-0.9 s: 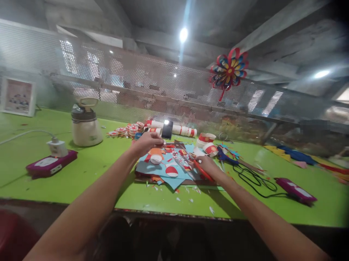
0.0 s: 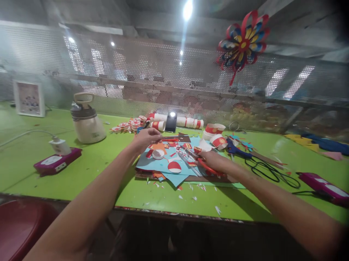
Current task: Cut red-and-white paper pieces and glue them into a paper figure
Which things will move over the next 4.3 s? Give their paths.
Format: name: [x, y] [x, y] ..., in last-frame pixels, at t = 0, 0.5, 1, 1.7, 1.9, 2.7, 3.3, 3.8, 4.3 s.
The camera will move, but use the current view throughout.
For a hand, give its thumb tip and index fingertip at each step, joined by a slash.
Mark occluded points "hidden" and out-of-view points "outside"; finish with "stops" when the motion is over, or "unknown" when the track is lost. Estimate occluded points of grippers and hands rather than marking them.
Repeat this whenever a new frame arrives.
tiny paper strip: [162, 138] [168, 138] [179, 143] [182, 149] [181, 150] [180, 152] [181, 149] [182, 149] [184, 150]
left hand: [162, 133]/[163, 133] [170, 140]/[167, 141] [177, 148]/[180, 151] [181, 152]/[183, 150] [183, 153]/[181, 152] [178, 154]/[173, 153] [170, 152]/[169, 155] unknown
right hand: [198, 163]/[197, 159] [192, 152]/[191, 150] [179, 144]/[183, 151] [183, 150]/[184, 151] [183, 151]/[182, 152] [180, 155]/[179, 160] [181, 150]/[183, 156] [181, 152]/[183, 157] [183, 152]/[185, 155]

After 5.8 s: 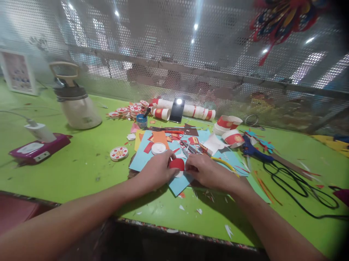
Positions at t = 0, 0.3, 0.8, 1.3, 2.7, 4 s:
red-and-white paper circle: [177, 167] [174, 165] [175, 159] [177, 163] [183, 171] [182, 168]
tiny paper strip: hidden hidden [188, 159] [187, 151] [188, 158] [191, 156]
left hand: [176, 170]/[174, 165] [176, 164]/[172, 164] [177, 158]/[171, 159] [181, 162]/[176, 162] [191, 165]/[187, 167] [195, 163]/[189, 167]
right hand: [189, 169]/[189, 174] [186, 170]/[186, 173] [189, 163]/[192, 167] [190, 155]/[190, 163] [190, 162]/[192, 165] [191, 159]/[193, 164]

